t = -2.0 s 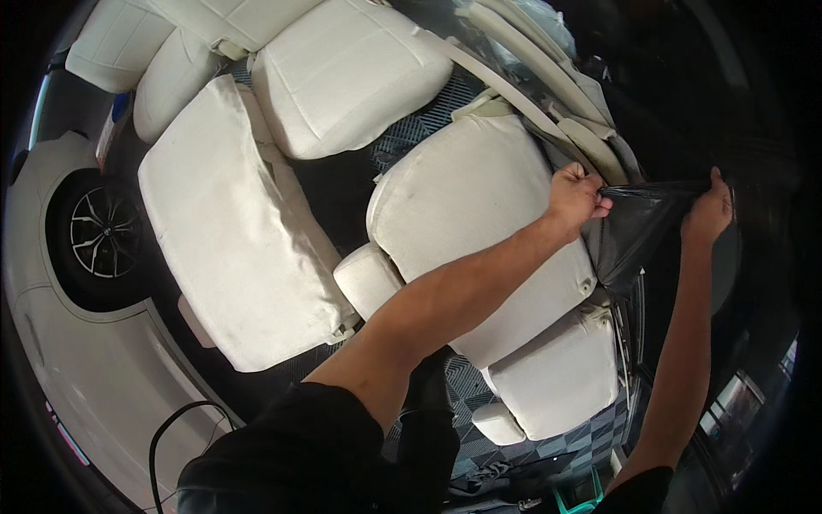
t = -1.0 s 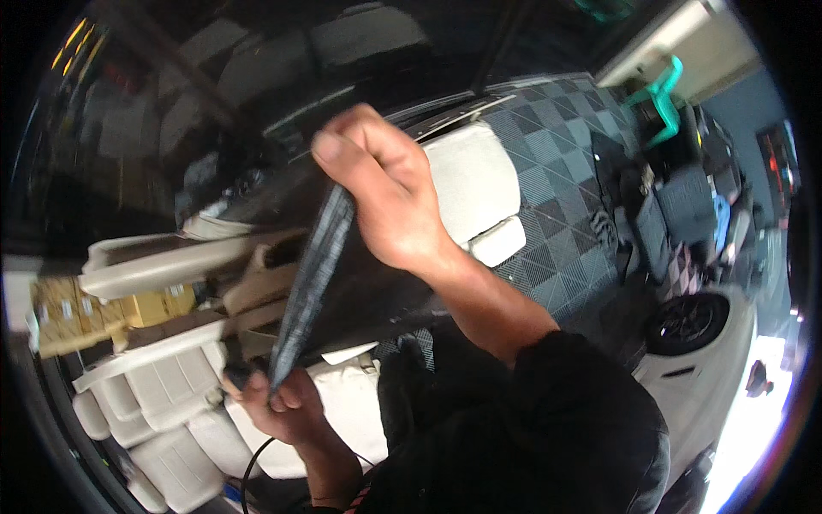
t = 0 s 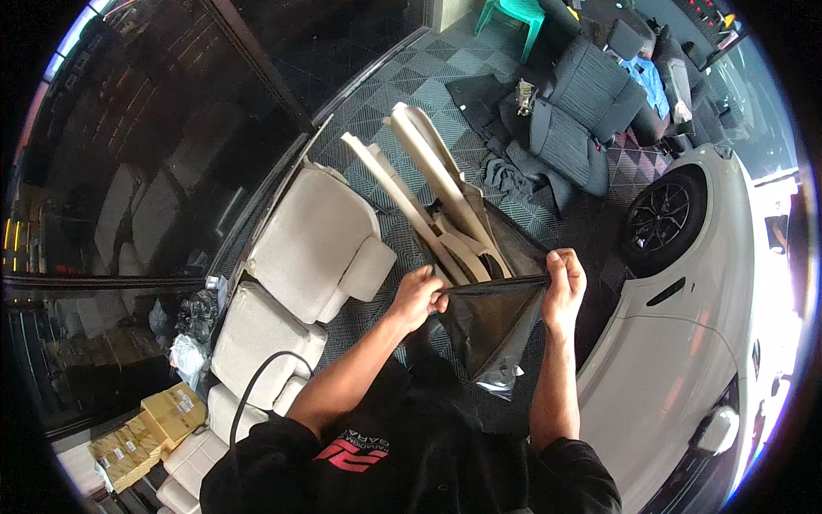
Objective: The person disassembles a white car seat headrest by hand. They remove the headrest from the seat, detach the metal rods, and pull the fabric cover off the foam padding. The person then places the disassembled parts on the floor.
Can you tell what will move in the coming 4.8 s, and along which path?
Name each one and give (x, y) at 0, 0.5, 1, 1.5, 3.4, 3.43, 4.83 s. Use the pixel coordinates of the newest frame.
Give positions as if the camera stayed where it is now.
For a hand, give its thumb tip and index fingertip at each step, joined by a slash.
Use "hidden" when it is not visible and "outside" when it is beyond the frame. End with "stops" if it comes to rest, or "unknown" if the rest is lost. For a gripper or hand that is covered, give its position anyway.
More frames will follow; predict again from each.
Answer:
black plastic bag of beige trim panels: (488, 302) (514, 227) (500, 186) (461, 194) stops
white folding car seat: (308, 244) (308, 244) (308, 244) (308, 244) (336, 262) (338, 263) (347, 240)
white headrest with metal rods: (367, 270) (367, 270) (367, 270) (367, 270) (398, 293) (402, 296) (346, 282)
left hand: (442, 279)/(441, 285) (495, 198)/(493, 202) (480, 157)/(476, 160) (420, 184)/(420, 189) (376, 301)/(381, 309) (378, 305)/(384, 313) (295, 315)/(312, 311)
right hand: (553, 253)/(550, 270) (557, 176)/(556, 186) (514, 132)/(520, 139) (480, 160)/(489, 167) (403, 272)/(411, 257) (406, 276)/(414, 260) (361, 270)/(367, 248)

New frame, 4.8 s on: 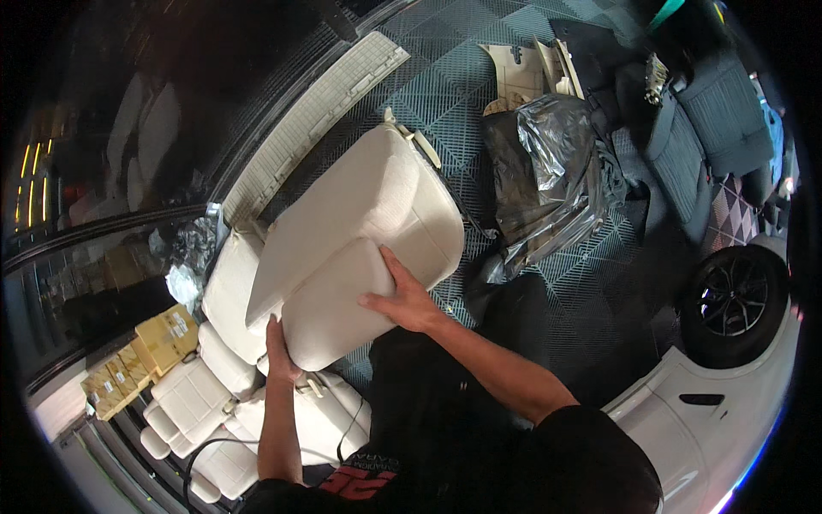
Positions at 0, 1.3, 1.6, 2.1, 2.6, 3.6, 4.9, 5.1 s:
white folding car seat: (360, 218) (317, 185) (307, 181) (316, 186) (320, 172) (310, 172) (363, 265) (364, 266)
white headrest with metal rods: (338, 303) (184, 131) (153, 122) (159, 138) (166, 152) (128, 163) (422, 305) (421, 305)
left hand: (268, 317)/(296, 307) (144, 182)/(144, 165) (160, 185)/(153, 177) (170, 185)/(162, 177) (182, 174)/(172, 173) (166, 230)/(159, 225) (363, 299)/(357, 291) (359, 277)/(354, 273)
right hand: (360, 297)/(383, 246) (386, 196)/(403, 178) (402, 223)/(408, 204) (401, 221)/(405, 202) (417, 163)/(417, 156) (397, 105)/(401, 115) (456, 208)/(464, 204) (453, 244)/(466, 228)

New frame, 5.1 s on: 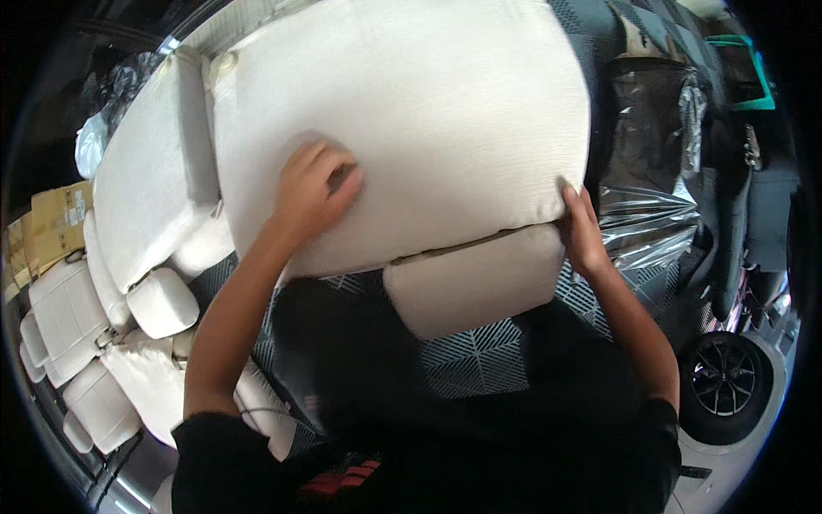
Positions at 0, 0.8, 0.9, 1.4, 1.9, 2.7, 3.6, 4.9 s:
white folding car seat: (405, 135) (379, 203) stops
white headrest with metal rods: (473, 280) (476, 275) (473, 277) (474, 278) (484, 282) (473, 309) (463, 337) (467, 337)
left hand: (353, 175)/(345, 165) (343, 140)/(335, 141) (336, 146)/(327, 146) (373, 250)/(397, 237) (383, 235)/(405, 233) (406, 295)/(421, 274) (390, 328)/(417, 309) (421, 355)/(421, 323)
right hand: (564, 186)/(562, 178) (539, 230)/(535, 214) (536, 236)/(530, 221) (554, 217)/(531, 215) (556, 205)/(544, 223) (538, 244)/(543, 255) (526, 287)/(532, 283) (523, 338)/(532, 289)

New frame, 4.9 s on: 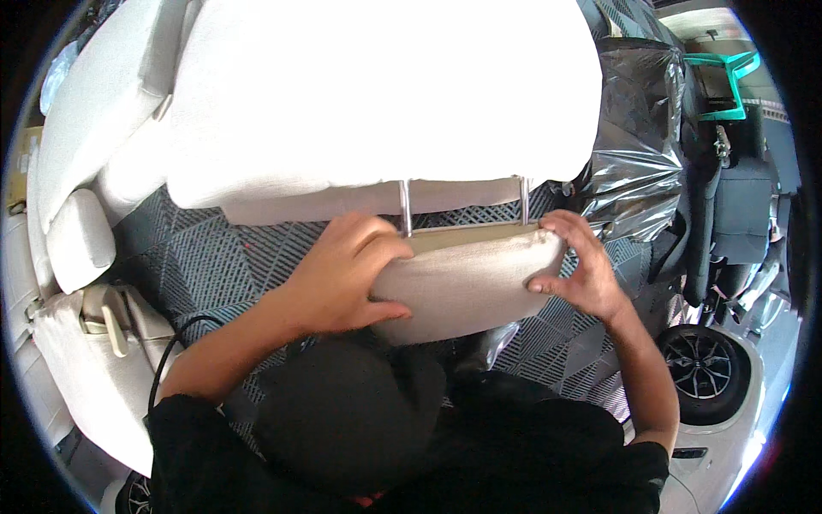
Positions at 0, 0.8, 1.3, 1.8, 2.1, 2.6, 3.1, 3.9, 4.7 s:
white headrest with metal rods: (465, 283) (460, 280) (459, 276) (465, 279) (491, 276) (471, 273) (460, 273) (450, 276) (453, 282)
left hand: (401, 309)/(406, 255) (385, 254)/(393, 246) (384, 251)/(389, 238) (407, 256)/(415, 250) (522, 226)/(526, 223) (527, 182)/(535, 169) outside (518, 221)/(511, 222) (529, 214)/(521, 216)
right hand: (529, 289)/(541, 223) (561, 231)/(540, 235) (573, 214)/(540, 240) (557, 263)/(543, 239) (551, 262)/(537, 231) (527, 294)/(509, 226) (513, 285)/(505, 208) (514, 285)/(518, 208) (516, 292)/(520, 212)

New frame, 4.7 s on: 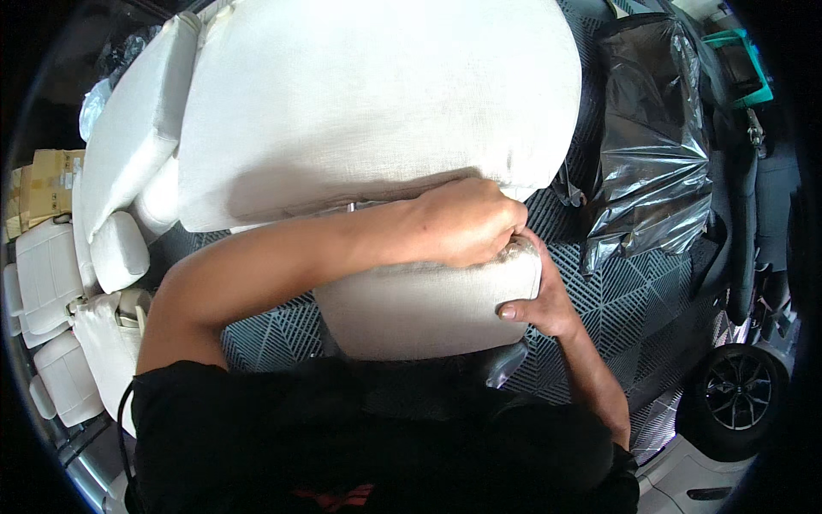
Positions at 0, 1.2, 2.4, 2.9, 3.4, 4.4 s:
white headrest with metal rods: (426, 303) (434, 287) (435, 303) (438, 300) (436, 297) (433, 295)
left hand: (507, 230)/(502, 233) (498, 243)/(485, 264) (503, 253)/(505, 250) (494, 240)/(494, 231) (502, 244)/(518, 229) (497, 235)/(520, 228)
right hand: (496, 316)/(511, 229) (532, 266)/(506, 248) (502, 332)/(505, 244) (499, 324)/(505, 238) stops

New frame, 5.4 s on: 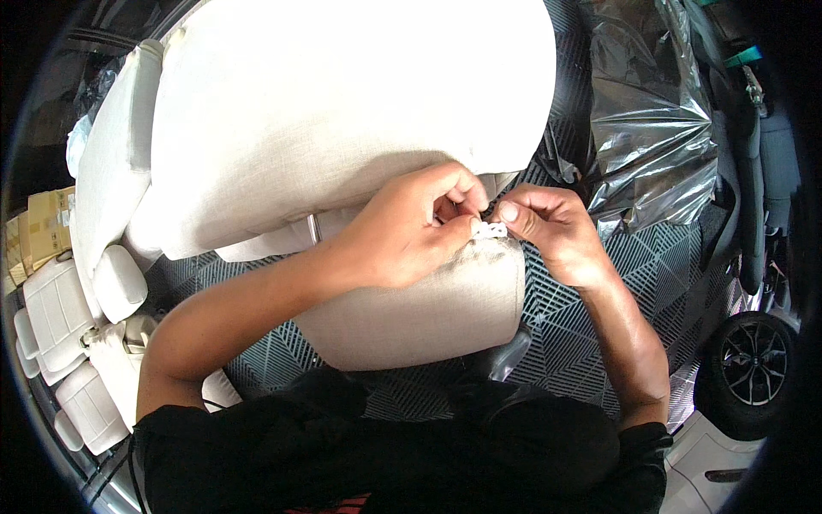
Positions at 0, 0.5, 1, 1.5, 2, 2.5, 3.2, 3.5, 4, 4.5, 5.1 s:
white drawstring: (489, 230) (487, 224) (493, 233) (491, 223) (481, 239) (484, 238) (486, 225) (491, 220) (479, 219) (465, 232) (489, 214)
left hand: (474, 230)/(476, 210) (477, 219)/(474, 213) (469, 249)/(471, 220) (480, 216)/(467, 208) (464, 235)/(466, 217) (482, 222)/(468, 231) (398, 105)/(443, 145) (485, 235)/(473, 217) (470, 203)/(467, 202) (388, 6)/(422, 1) (442, 315)/(450, 268)
right hand: (498, 213)/(494, 224) (505, 218)/(500, 210) (499, 232)/(483, 228) (504, 220)/(488, 224) (507, 237)/(495, 227) (508, 249)/(501, 230) (505, 224)/(495, 210) (514, 202)/(507, 179) (501, 220)/(505, 221) (548, 172)/(520, 179) (512, 202)/(481, 217)

